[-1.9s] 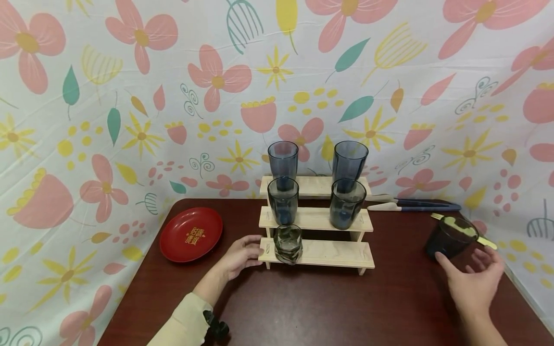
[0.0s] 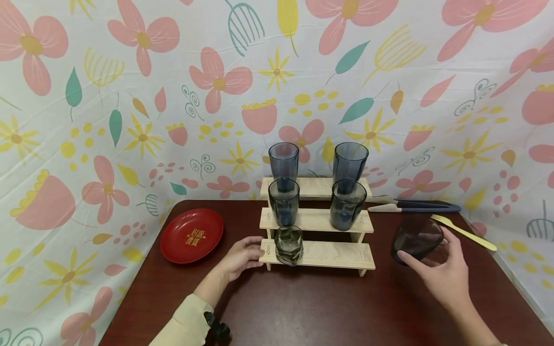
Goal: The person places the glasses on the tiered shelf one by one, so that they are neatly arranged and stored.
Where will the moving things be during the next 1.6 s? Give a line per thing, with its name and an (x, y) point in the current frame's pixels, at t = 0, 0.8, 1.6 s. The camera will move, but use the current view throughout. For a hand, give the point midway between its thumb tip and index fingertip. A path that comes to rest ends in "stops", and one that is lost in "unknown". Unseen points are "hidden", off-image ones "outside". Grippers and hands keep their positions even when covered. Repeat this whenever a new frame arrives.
dark smoky glass tumbler: (417, 240) (356, 245) hidden
right hand: (428, 240) (367, 246) unknown

